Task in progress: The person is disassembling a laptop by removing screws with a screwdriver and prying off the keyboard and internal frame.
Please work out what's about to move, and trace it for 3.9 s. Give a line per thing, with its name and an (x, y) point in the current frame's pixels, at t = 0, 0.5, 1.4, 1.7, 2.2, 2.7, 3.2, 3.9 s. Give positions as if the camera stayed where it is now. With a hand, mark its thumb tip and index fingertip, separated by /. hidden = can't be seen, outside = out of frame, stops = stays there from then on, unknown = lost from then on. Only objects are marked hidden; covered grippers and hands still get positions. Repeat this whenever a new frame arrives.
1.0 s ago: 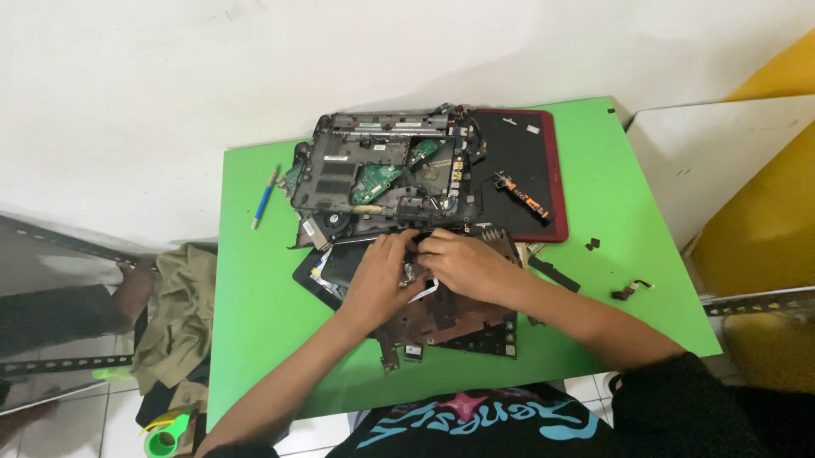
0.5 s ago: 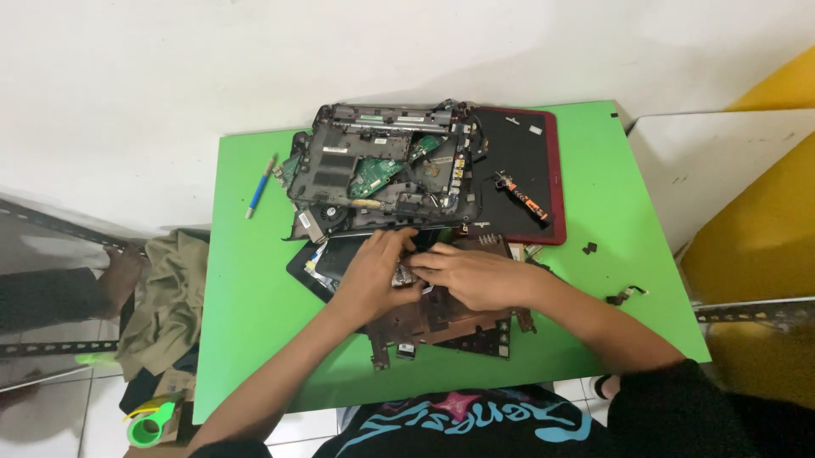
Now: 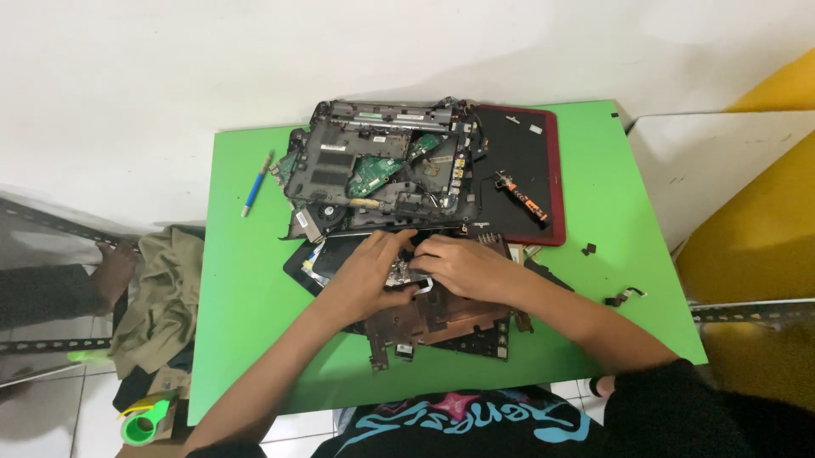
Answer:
copper-coloured laptop internal frame: (439, 303) (439, 303) (438, 302) (438, 300) (442, 299) (457, 296) stops
left hand: (409, 293)/(416, 234) (411, 296)/(416, 232) (415, 292)/(418, 235) (414, 283)/(416, 238) (385, 267)/(385, 249) (393, 262)/(400, 256) stops
right hand: (432, 273)/(422, 270) (423, 268)/(411, 261) (420, 277)/(408, 273) (424, 277)/(413, 271) (421, 278)/(412, 268) (415, 266)/(401, 254) (416, 265)/(407, 254) (417, 263)/(411, 254)

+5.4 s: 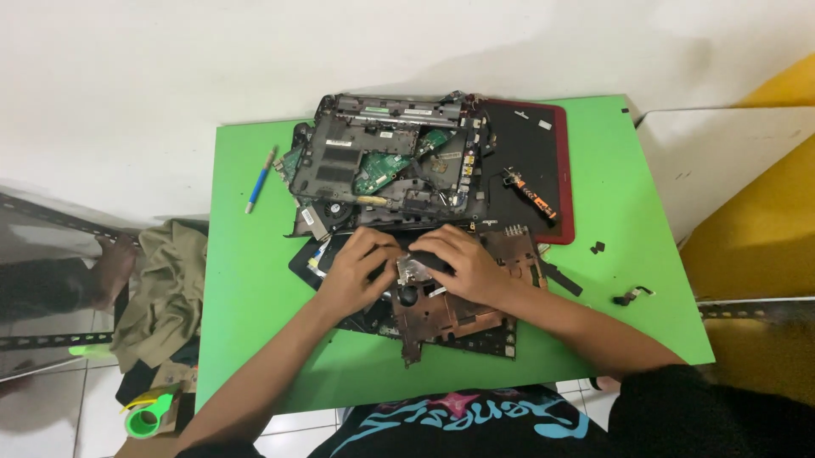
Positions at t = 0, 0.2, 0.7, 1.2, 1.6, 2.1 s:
left hand: (396, 257)/(402, 257) (395, 256)/(400, 254) (392, 254)/(401, 248) (385, 249)/(395, 241) stops
right hand: (423, 262)/(410, 248) (418, 265)/(404, 253) (407, 266)/(398, 255) (402, 259)/(391, 252) (411, 263)/(398, 255) (401, 268)/(392, 261)

